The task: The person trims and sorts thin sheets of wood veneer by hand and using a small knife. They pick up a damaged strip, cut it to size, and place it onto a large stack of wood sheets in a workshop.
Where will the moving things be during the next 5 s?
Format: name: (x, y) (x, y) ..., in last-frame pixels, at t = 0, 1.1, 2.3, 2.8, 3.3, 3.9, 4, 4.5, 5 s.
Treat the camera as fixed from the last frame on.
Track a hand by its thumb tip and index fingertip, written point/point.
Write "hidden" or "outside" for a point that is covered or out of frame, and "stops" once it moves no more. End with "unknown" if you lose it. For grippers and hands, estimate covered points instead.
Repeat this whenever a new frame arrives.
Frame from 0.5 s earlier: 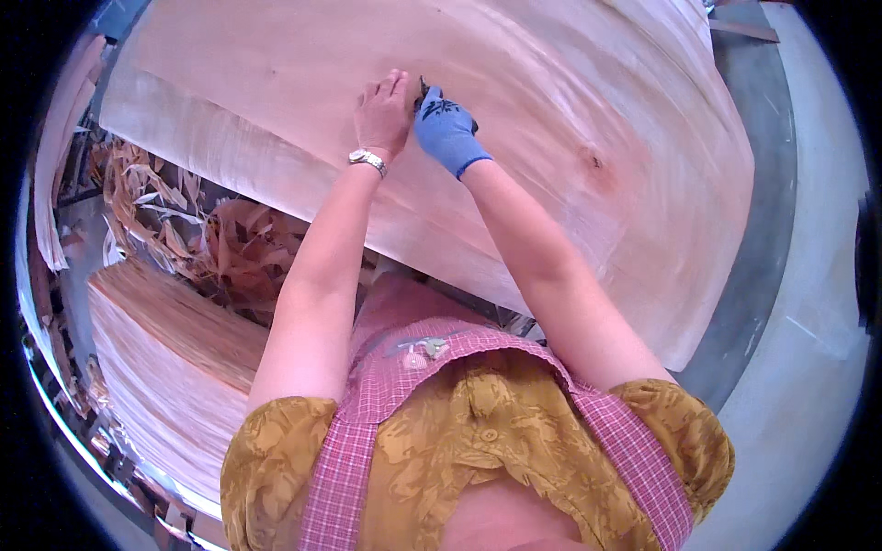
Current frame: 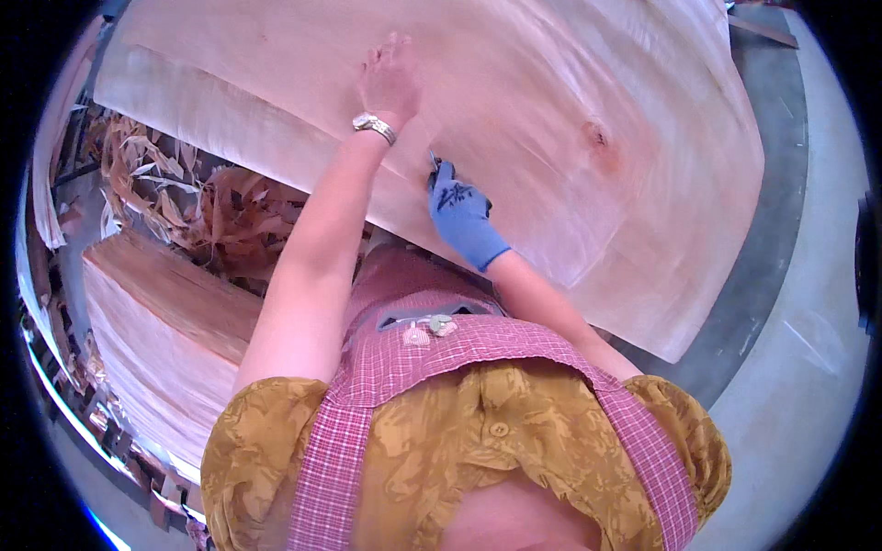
small knife: (434, 168) (561, 162) (560, 107) (595, 189) (583, 237) (548, 276) (547, 275) (542, 166) (547, 181)
thin pinkish wood veneer sheet: (375, 96) (375, 96) (375, 96) (375, 96) (375, 96) (375, 96) (375, 96) (413, 59) (364, 21)
left hand: (410, 70)/(409, 42) (445, 103)/(443, 74) (529, 129)/(530, 93) (575, 188)/(590, 158) (588, 225)/(603, 201) (588, 232)/(608, 209) (585, 228)/(603, 203) (372, 89)/(366, 87) (292, 70)/(289, 88)
right hand: (435, 184)/(448, 174) (569, 175)/(563, 162) (573, 124)/(575, 118) (597, 202)/(602, 197) (578, 249)/(584, 247) (542, 288)/(551, 286) (541, 288)/(549, 283) (543, 176)/(551, 170) (544, 182)/(551, 178)

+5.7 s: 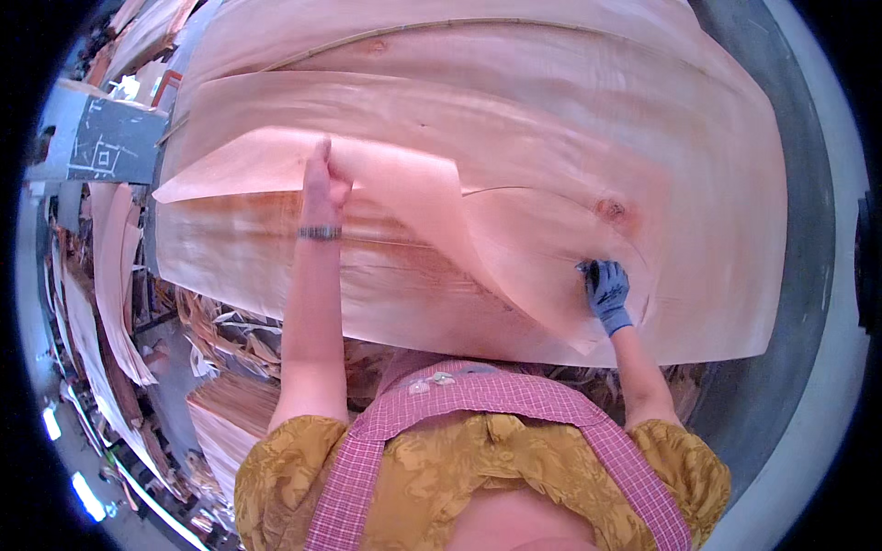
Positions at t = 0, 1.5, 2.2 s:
small knife: (587, 269) (584, 244) (596, 234)
thin pinkish wood veneer sheet: (397, 172) (356, 243) (193, 368)
left hand: (325, 141)/(337, 140) (159, 304)/(150, 293) (150, 423)/(150, 421)
right hand: (590, 274)/(597, 264) (578, 254)/(579, 243) (591, 244)/(599, 239)

